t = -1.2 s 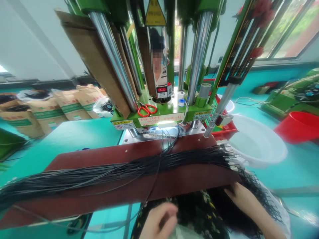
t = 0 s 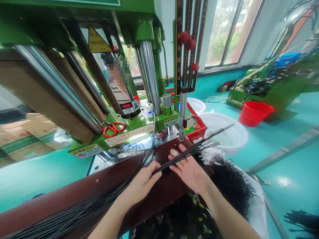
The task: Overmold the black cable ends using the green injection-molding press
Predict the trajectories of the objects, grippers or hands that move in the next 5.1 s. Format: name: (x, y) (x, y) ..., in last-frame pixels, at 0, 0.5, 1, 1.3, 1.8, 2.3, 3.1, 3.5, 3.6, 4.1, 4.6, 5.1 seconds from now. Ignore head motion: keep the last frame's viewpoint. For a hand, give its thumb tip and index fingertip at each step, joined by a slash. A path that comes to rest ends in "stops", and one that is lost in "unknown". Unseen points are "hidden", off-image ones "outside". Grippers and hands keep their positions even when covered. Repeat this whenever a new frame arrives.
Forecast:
bunch of black cables with metal plugs: (167, 165) (176, 160) (168, 162) (175, 165) (189, 159) (188, 157) (193, 156) (197, 154) (196, 154) (197, 185) (184, 193) (163, 183)
left hand: (160, 171)/(161, 172) (165, 166)/(165, 166) (156, 166)/(159, 162) (168, 173)/(170, 169) (186, 156)/(184, 160) (183, 152)/(182, 157) (188, 154)/(188, 155) (193, 155)/(191, 161) (194, 155)/(191, 161) (200, 193)/(200, 195) (188, 176)/(194, 185) (165, 169)/(169, 174)
right hand: (196, 169)/(183, 148) (194, 145)/(191, 143) (191, 149)/(183, 151) (194, 150)/(188, 144) (197, 151)/(196, 148) (200, 151)/(200, 148) (207, 146)/(208, 145) (210, 147)/(213, 143) (210, 147)/(213, 142) (189, 172)/(184, 179) (174, 172)/(162, 168) (158, 148)/(154, 143)

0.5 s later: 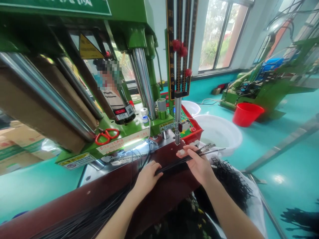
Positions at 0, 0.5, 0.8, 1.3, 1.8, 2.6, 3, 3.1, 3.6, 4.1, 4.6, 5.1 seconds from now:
bunch of black cables with metal plugs: (172, 165) (163, 168) (171, 170) (185, 163) (184, 161) (189, 160) (192, 158) (192, 158) (193, 191) (180, 200) (159, 191) (156, 194)
metal plug-holder bar: (127, 159) (127, 159) (127, 159) (127, 159) (127, 159) (127, 159) (127, 159) (127, 159) (127, 159) (127, 159) (127, 159) (143, 157)
left hand: (161, 172)/(161, 172) (151, 173)/(154, 168) (164, 179)/(166, 175) (182, 161)/(180, 165) (179, 157)/(178, 162) (184, 159)/(184, 160) (189, 160)/(187, 165) (189, 160)/(187, 165) (197, 199)/(197, 201) (184, 181)/(190, 191) (161, 175)/(165, 181) (156, 176)/(163, 180)
right hand: (189, 150)/(186, 148) (186, 153)/(179, 155) (189, 154)/(183, 149) (193, 155)/(191, 152) (196, 155)/(195, 152) (202, 150)/(203, 149) (205, 151)/(207, 147) (205, 150)/(208, 146) (185, 178)/(180, 185) (170, 179)/(157, 175) (154, 153)/(150, 148) (161, 158)/(158, 153)

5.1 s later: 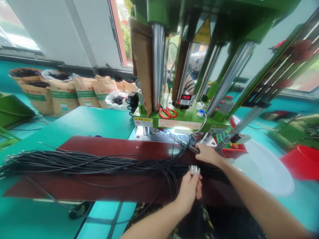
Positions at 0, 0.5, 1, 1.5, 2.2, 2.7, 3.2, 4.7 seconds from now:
bunch of black cables with metal plugs: (192, 185) (202, 189) (209, 196) (209, 197) (208, 201) (208, 203) (207, 202) (202, 201)
metal plug-holder bar: (188, 146) (212, 167) (221, 170) (221, 169) (222, 169) (218, 170) (218, 169) (213, 172)
left hand: (198, 170)/(200, 176) (215, 183)/(208, 184) (221, 190)/(215, 190) (222, 191)/(214, 191) (222, 179)/(214, 184) (218, 179)/(212, 186) (215, 178)/(208, 180) (208, 171)/(202, 171)
right hand: (199, 155)/(197, 150) (219, 183)/(215, 182) (224, 180)/(215, 173) (224, 180)/(215, 174) (224, 181)/(217, 175) (221, 185)/(213, 175) (223, 182)/(215, 175) (221, 185)/(212, 177)

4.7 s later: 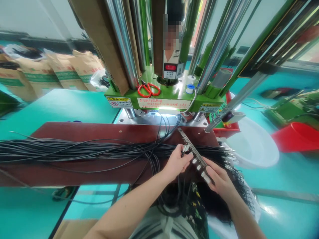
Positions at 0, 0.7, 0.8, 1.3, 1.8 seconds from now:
left hand: (194, 153)/(188, 153) (187, 146)/(183, 152) (188, 147)/(182, 153) (189, 148)/(183, 154) unknown

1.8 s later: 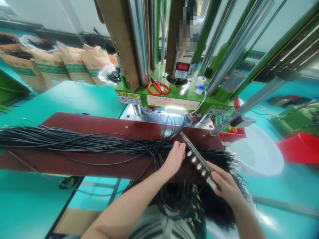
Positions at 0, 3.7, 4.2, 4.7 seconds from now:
bunch of black cables with metal plugs: (187, 182) (186, 146) stops
bunch of black cables with molded ends: (172, 131) (179, 120) (179, 118) (187, 123)
metal plug-holder bar: (199, 158) (187, 137) stops
right hand: (211, 170)/(203, 161) (189, 102)/(188, 101) unknown

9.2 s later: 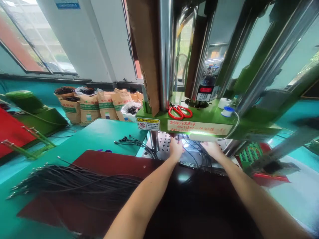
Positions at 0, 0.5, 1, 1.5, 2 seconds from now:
right hand: (202, 143)/(204, 148) (201, 140)/(198, 137) (195, 141)/(196, 141) (197, 137)/(193, 136) (193, 140)/(191, 141)

